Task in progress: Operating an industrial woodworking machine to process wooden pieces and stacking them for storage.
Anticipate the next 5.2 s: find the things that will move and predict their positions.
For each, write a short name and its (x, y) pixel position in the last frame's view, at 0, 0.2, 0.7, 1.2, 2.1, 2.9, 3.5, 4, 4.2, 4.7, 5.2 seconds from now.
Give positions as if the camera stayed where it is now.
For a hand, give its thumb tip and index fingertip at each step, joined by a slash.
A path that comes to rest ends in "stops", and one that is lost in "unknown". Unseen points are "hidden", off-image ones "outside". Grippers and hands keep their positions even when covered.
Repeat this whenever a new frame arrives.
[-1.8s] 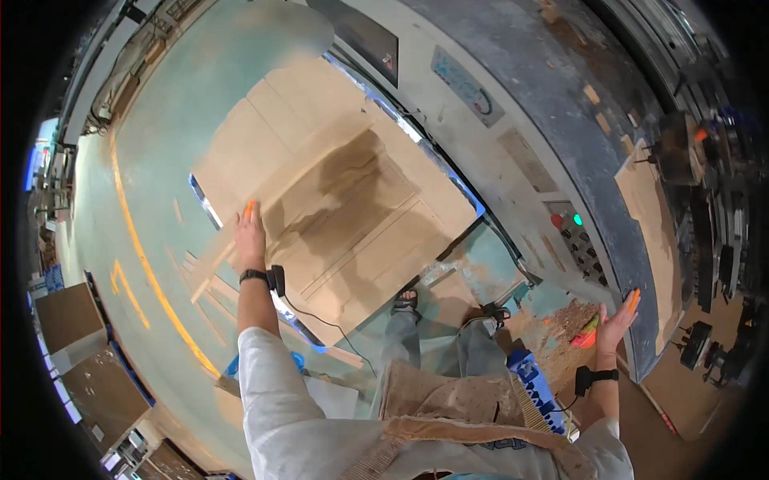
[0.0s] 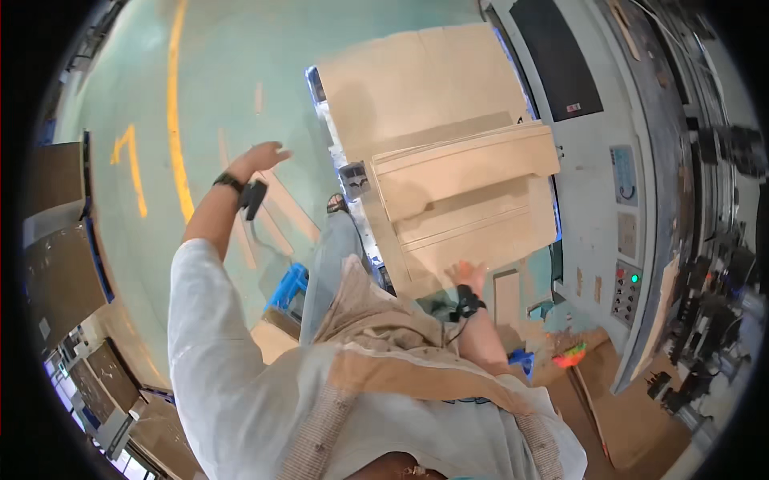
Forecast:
stack of white-edged MDF boards: (464, 166) (464, 166) (462, 183) (461, 177) (479, 174) (472, 194) (469, 205) (465, 197) (465, 198) (473, 204) (474, 207)
left hand: (283, 175)/(274, 166) (353, 145)/(346, 148) (395, 161)/(388, 171) (388, 152)/(384, 159) (525, 125)/(518, 141) (346, 206)/(359, 221) (361, 201)/(374, 216) (365, 176)/(374, 191) (357, 164)/(360, 177) (401, 165)/(388, 167) (397, 170)/(386, 170)

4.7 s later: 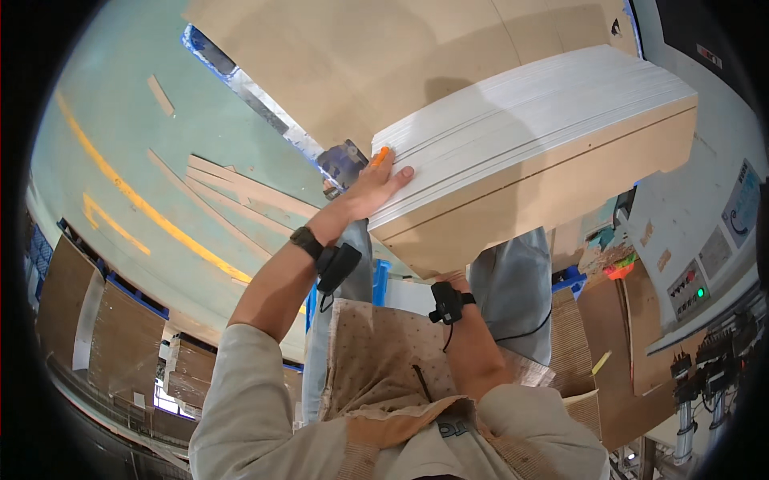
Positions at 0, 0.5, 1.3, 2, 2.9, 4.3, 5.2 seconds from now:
stack of white-edged MDF boards: (535, 156) (536, 162) (544, 126) (541, 106) (556, 150) stops
notched MDF board: hidden hidden hidden hidden (658, 435) (702, 377) (691, 418)
notched MDF board: hidden hidden hidden hidden outside (645, 447) (701, 320)
left hand: (412, 169)/(387, 151) (406, 178)/(385, 155) (559, 159)/(539, 109) (596, 79)/(569, 45) (528, 336)/(521, 321) (687, 321)/(697, 312) (667, 344)/(676, 343)
right hand: (467, 238)/(440, 235) (462, 229)/(434, 222) (652, 191)/(628, 172) (657, 167)/(633, 152) (558, 458)/(559, 469) (615, 475)/(624, 474) (686, 325)/(696, 324)

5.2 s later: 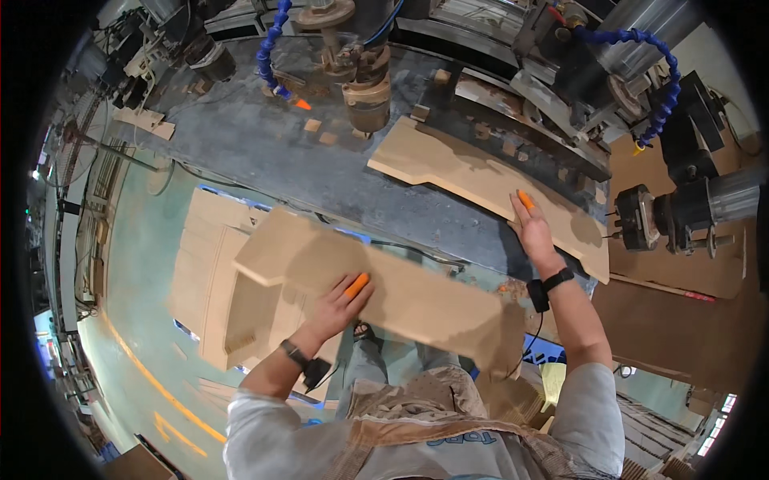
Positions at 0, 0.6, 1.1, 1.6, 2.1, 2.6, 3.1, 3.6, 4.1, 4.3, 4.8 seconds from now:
notched MDF board: (382, 294) (222, 341) (196, 298) (210, 294) (210, 294) (210, 294) (210, 294) (210, 294) (210, 294) hidden hidden
notched MDF board: (499, 186) (474, 168) (494, 178) (494, 178) (494, 178) (490, 192) (419, 281) (283, 322) (185, 314) (181, 300) (214, 290)
notched MDF board: hidden hidden hidden hidden hidden hidden (566, 239) (492, 187) (489, 163) (500, 173) (500, 173)
left hand: (358, 305)/(371, 287) (236, 379)/(229, 367) (206, 333)/(199, 320) (295, 339)/(282, 323) (422, 240)/(429, 211) (477, 235)/(472, 188) (394, 289)/(411, 272) (266, 353)/(268, 345) (208, 354)/(200, 344) (204, 332)/(198, 322) (294, 329)/(283, 310)
right hand: (514, 220)/(514, 196) (500, 212)/(502, 186) (487, 257)/(504, 232) (600, 366)/(648, 353) unknown

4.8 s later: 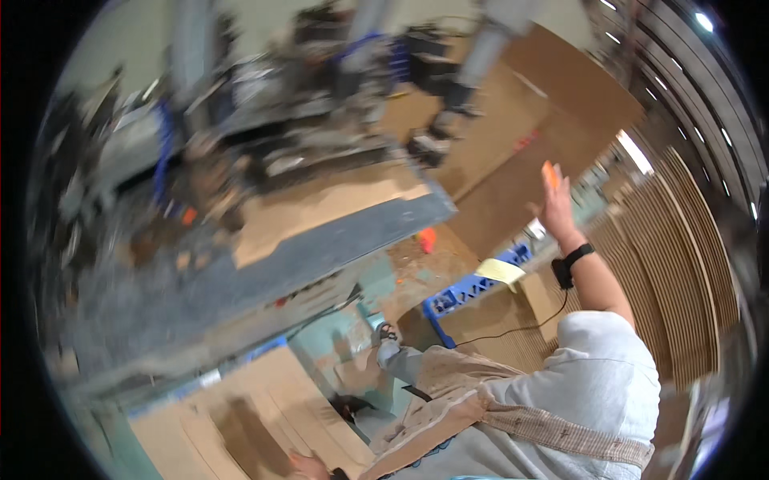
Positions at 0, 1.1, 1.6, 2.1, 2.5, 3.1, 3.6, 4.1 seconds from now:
notched MDF board: (327, 204) (335, 247) (342, 344) (308, 440) outside (222, 463) hidden hidden
notched MDF board: hidden (520, 134) (353, 217) (306, 213) (326, 203) (326, 203) (326, 203) (337, 223)
notched MDF board: hidden hidden hidden hidden hidden hidden (688, 269) (648, 189)
left hand: (310, 452)/(287, 450) (344, 274)/(331, 260) (348, 369)/(351, 346) outside/(308, 473) outside (300, 472)/(277, 470) (311, 279)/(302, 265) (338, 249)/(315, 222)
right hand: (533, 208)/(547, 172) (557, 145)/(551, 139) (374, 222)/(363, 215) (337, 224)/(323, 208) (362, 255)/(353, 234) (464, 232)/(465, 192) (685, 271)/(689, 285) (666, 223)/(665, 206)

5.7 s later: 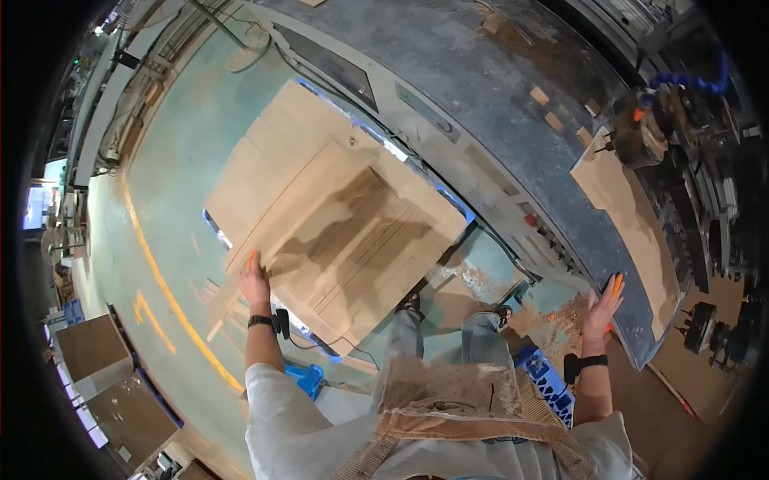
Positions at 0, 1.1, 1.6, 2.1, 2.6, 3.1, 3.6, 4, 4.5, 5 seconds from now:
notched MDF board: (279, 234) hidden hidden (294, 201) (294, 201) (294, 201) hidden hidden hidden hidden
notched MDF board: (634, 222) (634, 222) (633, 250) (600, 318) (490, 311) (307, 254) (294, 207) (349, 200) stops
notched MDF board: hidden hidden hidden (652, 325) (624, 241) (632, 231) (633, 230) (633, 230) (633, 230) (617, 265)
left hand: (262, 270)/(257, 251) (526, 279)/(535, 263) (609, 260)/(628, 224) (533, 290)/(555, 285) (371, 294)/(386, 284) (261, 297)/(258, 280) (271, 250)/(268, 233) (369, 264)/(367, 243) (604, 241)/(612, 229) (592, 278)/(614, 248)

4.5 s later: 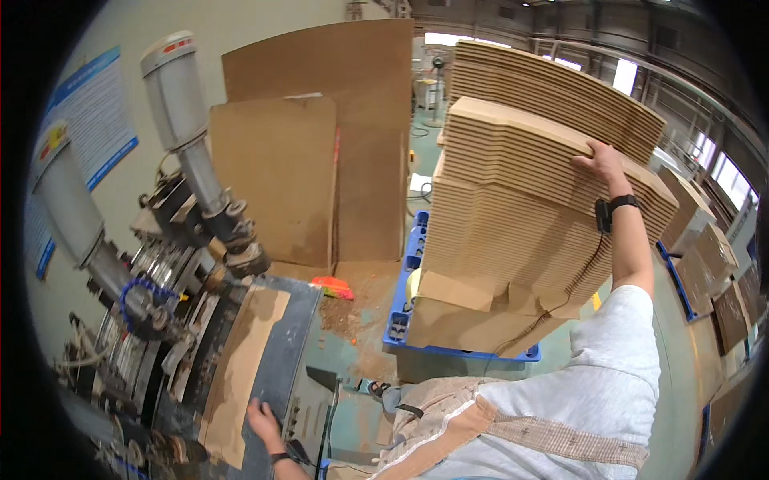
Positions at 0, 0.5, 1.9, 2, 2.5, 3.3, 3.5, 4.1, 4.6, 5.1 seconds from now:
notched MDF board: (243, 372) (271, 379) outside outside outside hidden hidden hidden hidden hidden
notched MDF board: (567, 136) (399, 139) (240, 372) (240, 372) (240, 372) (240, 372) (245, 369) (257, 375) (294, 394) (329, 433)
notched MDF board: hidden hidden hidden hidden hidden (561, 140) (567, 143) (553, 143) (557, 151) (543, 138)
left hand: (264, 408)/(252, 402) (293, 399)/(262, 395) outside outside outside (280, 430)/(264, 425) (254, 390)/(234, 385) (277, 391)/(246, 386) (290, 426)/(279, 414) (330, 457)/(326, 447)
right hand: (580, 159)/(590, 150) (465, 141)/(458, 130) (275, 380)/(255, 374) (282, 383)/(261, 377) (294, 396)/(268, 381) (566, 165)/(582, 147) (572, 168)/(583, 155) (452, 135)/(437, 101) (485, 162)/(473, 134) (587, 161)/(573, 144)

